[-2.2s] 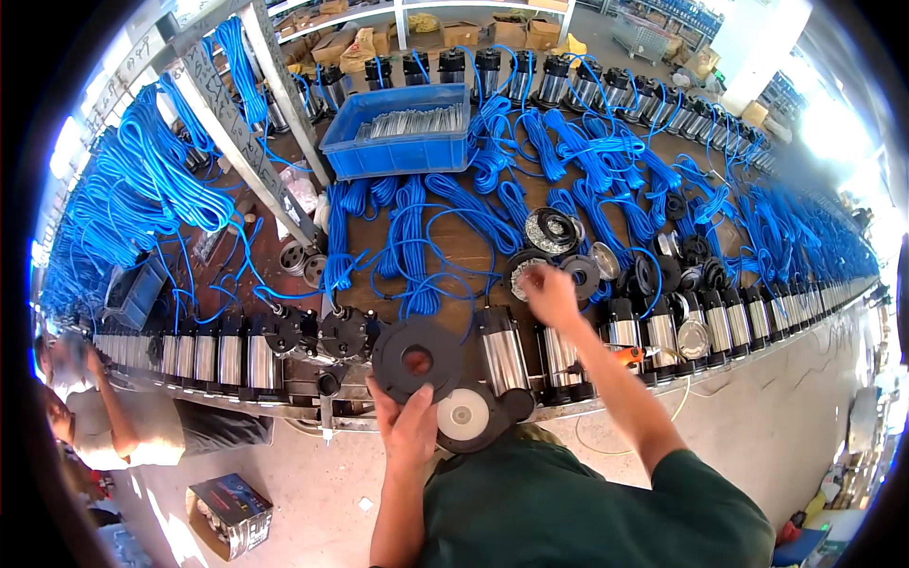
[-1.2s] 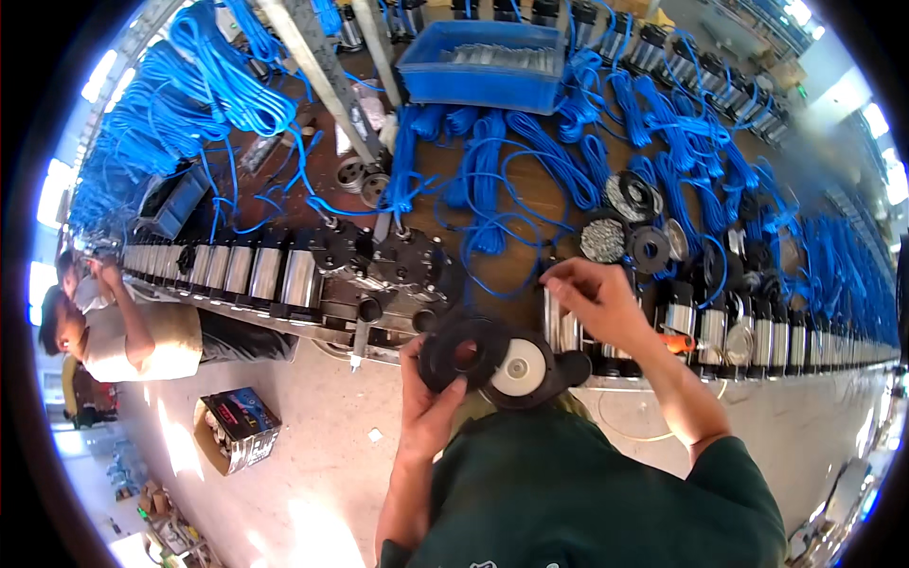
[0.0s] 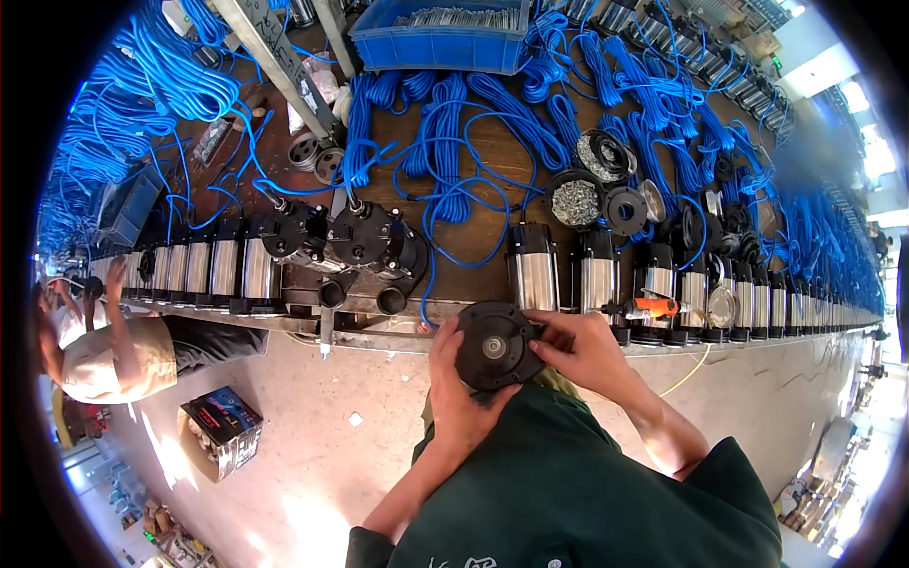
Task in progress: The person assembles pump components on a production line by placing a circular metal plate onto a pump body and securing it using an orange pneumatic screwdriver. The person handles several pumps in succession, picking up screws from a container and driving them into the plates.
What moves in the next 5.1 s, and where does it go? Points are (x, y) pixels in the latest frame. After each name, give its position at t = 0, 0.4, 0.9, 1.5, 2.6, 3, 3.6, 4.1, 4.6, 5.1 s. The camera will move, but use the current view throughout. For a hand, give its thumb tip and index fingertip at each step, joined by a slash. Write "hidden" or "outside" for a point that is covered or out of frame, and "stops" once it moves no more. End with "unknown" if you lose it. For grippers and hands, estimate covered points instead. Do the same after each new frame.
orange pneumatic screwdriver: (652, 305) (652, 305) (652, 305) (652, 305) (652, 305) (652, 305) (652, 305) (652, 305) (653, 305) (689, 304)
handful of small silver screws: hidden hidden hidden hidden (524, 203) (513, 222) (558, 212) (572, 217) (486, 234) (495, 300)
left hand: (512, 384)/(466, 333) (510, 385)/(467, 343) (512, 396)/(438, 335) (436, 326)/(426, 314) (494, 180)/(532, 191) (507, 201)/(528, 209) (544, 183)/(573, 200) (556, 189)/(590, 202) (482, 208)/(501, 204) (484, 246)/(503, 270)
right hand: (541, 347)/(532, 315) (538, 350)/(531, 318) (608, 175)/(604, 167) (590, 169)/(589, 166) (598, 174)/(591, 171) (592, 165)/(590, 163) (591, 198)/(583, 185) (613, 200)/(609, 185) (647, 303)/(642, 308) (698, 289)/(691, 282)

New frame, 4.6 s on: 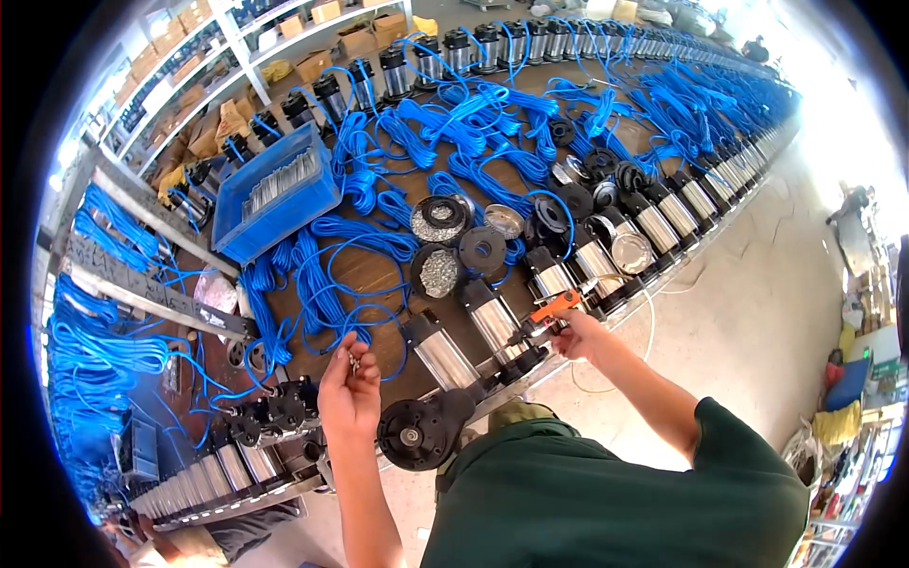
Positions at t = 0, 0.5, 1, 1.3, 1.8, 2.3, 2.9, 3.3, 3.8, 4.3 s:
orange pneumatic screwdriver: (557, 305) (574, 287) (471, 343) (391, 404) (383, 413) (390, 409) (418, 377) (399, 377) stops
handful of small silver screws: (354, 364) (372, 410) (384, 409) (355, 430) (334, 444) hidden hidden hidden hidden hidden
left hand: (338, 349)/(351, 337) (343, 380)/(364, 388) (364, 400)/(377, 400) (340, 432)/(347, 427) (344, 428)/(357, 434) (365, 402)/(381, 414) (418, 416)/(416, 395) (370, 458)/(380, 447) (413, 447)/(407, 438) (411, 450)/(406, 440)
right hand: (551, 307)/(550, 313) (573, 268)/(566, 266) (445, 352)/(416, 308) (396, 392)/(363, 342) (392, 402)/(360, 347) (385, 412)/(365, 364) (400, 391)/(384, 363) (388, 394)/(370, 370) (380, 404)/(365, 383) (382, 402)/(366, 385)

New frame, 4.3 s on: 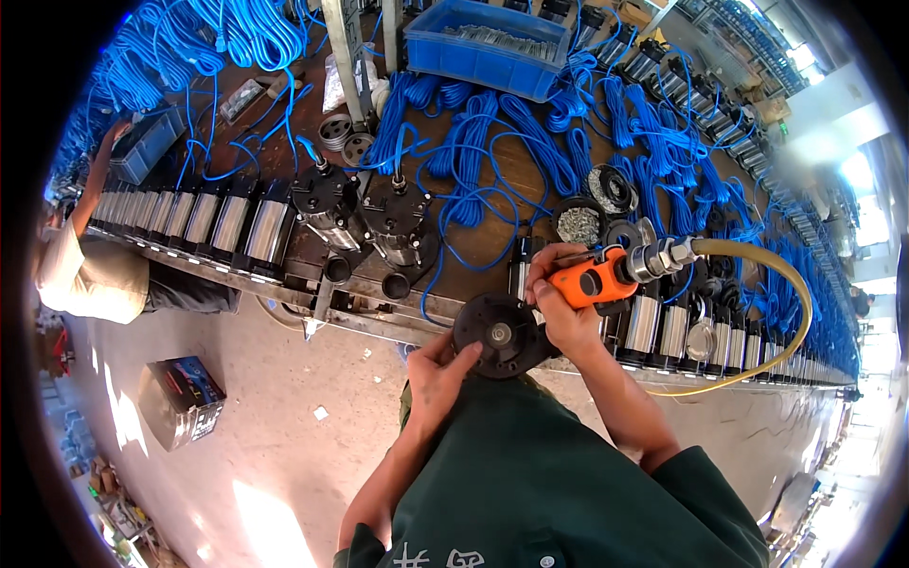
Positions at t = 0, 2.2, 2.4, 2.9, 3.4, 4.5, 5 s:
orange pneumatic screwdriver: (591, 280) (551, 368) (551, 361) (552, 373) (634, 318) (630, 305) (623, 307)
left hand: (477, 347)/(472, 333) (494, 373)/(490, 349) (498, 373)/(493, 349) (497, 372)/(491, 349) (417, 342)/(414, 330) (464, 305)/(473, 309) (484, 291)/(490, 294)
right hand: (536, 285)/(537, 259) (495, 371)/(492, 349) (494, 371)/(487, 345) (491, 380)/(489, 356) (577, 311)/(588, 276) (580, 305)/(581, 257) (564, 297)/(581, 255)

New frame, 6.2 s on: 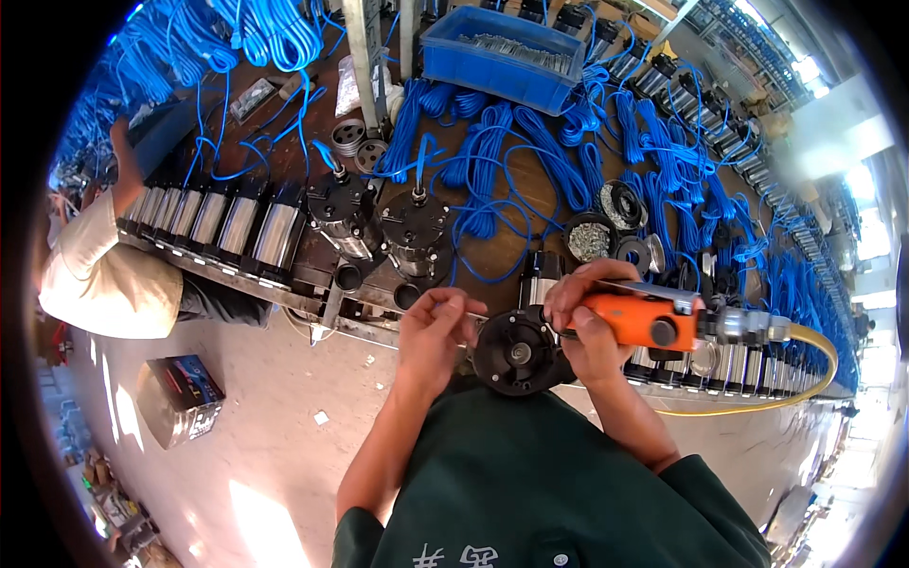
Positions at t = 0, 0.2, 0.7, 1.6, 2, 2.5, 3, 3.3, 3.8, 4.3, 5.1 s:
orange pneumatic screwdriver: (635, 319) (680, 327) (700, 342) (627, 412) (610, 416) (639, 393) (651, 350) (646, 345) (644, 341) (602, 340) (585, 350)
left hand: (455, 296)/(466, 293) (489, 312)/(498, 313) (518, 332)/(519, 339) (526, 403)/(533, 376) (521, 397)/(506, 377) (430, 349)/(437, 333) (467, 352)/(476, 348) (479, 357)/(482, 351) (478, 352)/(482, 355) (482, 336)/(493, 347) (427, 332)/(441, 324)
right hand: (575, 314)/(586, 270) (635, 323)/(631, 274) (664, 346)/(669, 300) (575, 404)/(589, 382) (554, 407)/(561, 386) (587, 390)/(600, 356) (603, 354)/(604, 311) (603, 348)/(601, 307) (603, 347)/(603, 307) (549, 339)/(562, 306) (526, 349)/(531, 315)

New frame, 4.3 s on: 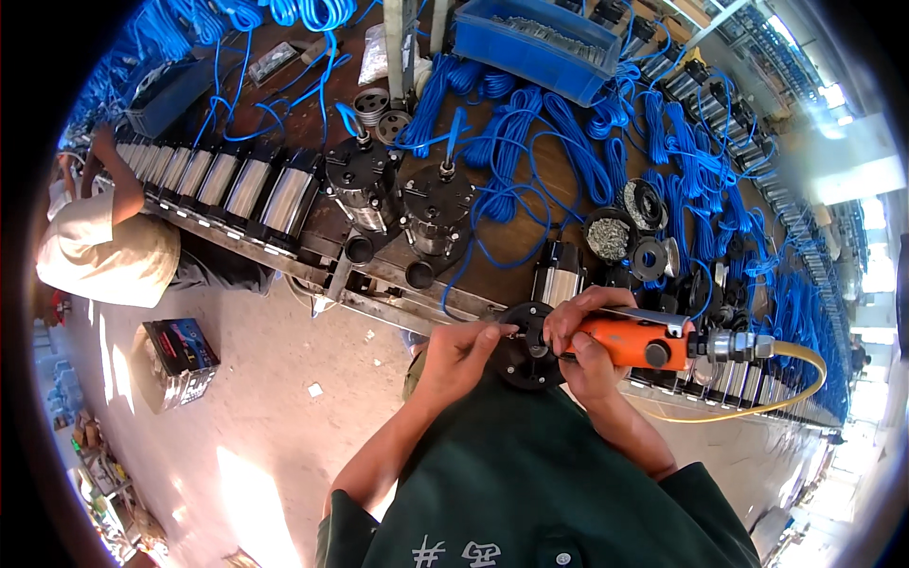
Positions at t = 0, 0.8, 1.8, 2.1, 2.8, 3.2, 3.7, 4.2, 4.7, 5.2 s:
orange pneumatic screwdriver: (629, 342) (606, 354) (740, 382) (727, 397) (659, 390) (661, 383) (661, 333) stops
shiny round steel plate: (670, 257) (670, 257) (670, 257) (670, 257) (670, 257) (670, 257) (670, 257) (670, 257) (689, 254) (559, 365)
left hand: (500, 325)/(508, 336) (441, 314)/(456, 307) (554, 320)/(565, 333) (569, 380)/(581, 361) (547, 375)/(542, 304) (546, 369)/(538, 314) (542, 378)/(537, 312) (547, 390)/(535, 313) (528, 377)/(468, 298) (549, 403)/(537, 327)
right hand: (574, 335)/(592, 302) (552, 344)/(559, 309) (693, 378)/(698, 343) (687, 395)/(692, 368) (605, 377)/(617, 358) (612, 377)/(625, 356) (663, 317)/(652, 313) (664, 318)/(666, 314) (682, 267)/(698, 258) (588, 360)/(583, 335)

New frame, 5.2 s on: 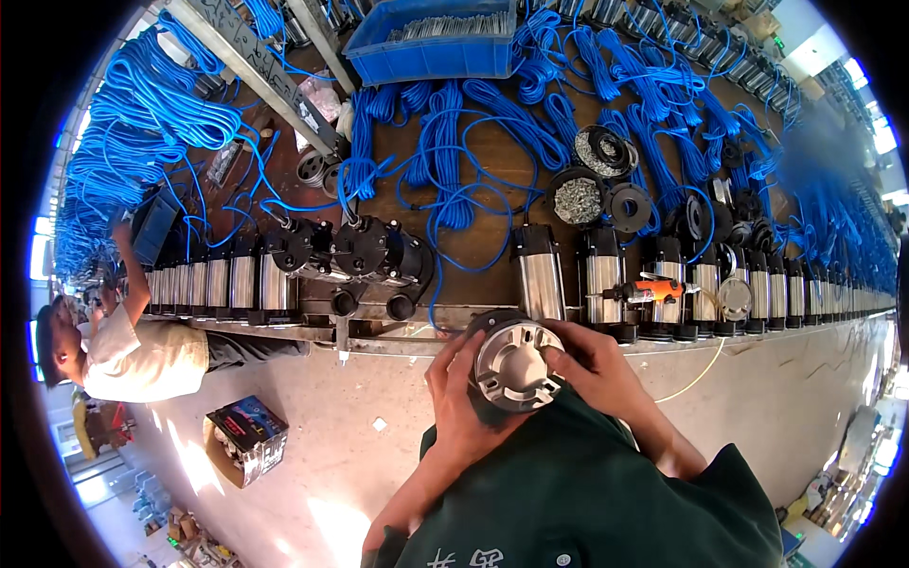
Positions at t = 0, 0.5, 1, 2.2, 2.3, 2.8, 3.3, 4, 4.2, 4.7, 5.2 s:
orange pneumatic screwdriver: (653, 291) (653, 291) (653, 291) (658, 289) (649, 289) (672, 291) (748, 328) (746, 343) (720, 346) (718, 358) (719, 373)
shiny round steel plate: (518, 366) (529, 388) (506, 355) (515, 357) stops
left hand: (528, 403)/(475, 340) (539, 417)/(488, 372) (530, 384)/(463, 340) (563, 213)/(568, 204) (561, 208)/(571, 199) (553, 187)/(558, 188) (556, 186)/(559, 186) (510, 283)/(528, 291) (496, 296)/(514, 301) (500, 307)/(516, 314) (540, 339)/(548, 331)
right hand: (547, 355)/(543, 327) (545, 370)/(529, 340) (517, 338)/(505, 312) (639, 294)/(635, 302) (635, 289)/(630, 296) (661, 284)/(651, 284) (731, 318)/(728, 285) (691, 302)/(716, 248) (665, 313)/(687, 247) (674, 334)/(694, 268) (656, 360)/(678, 313)

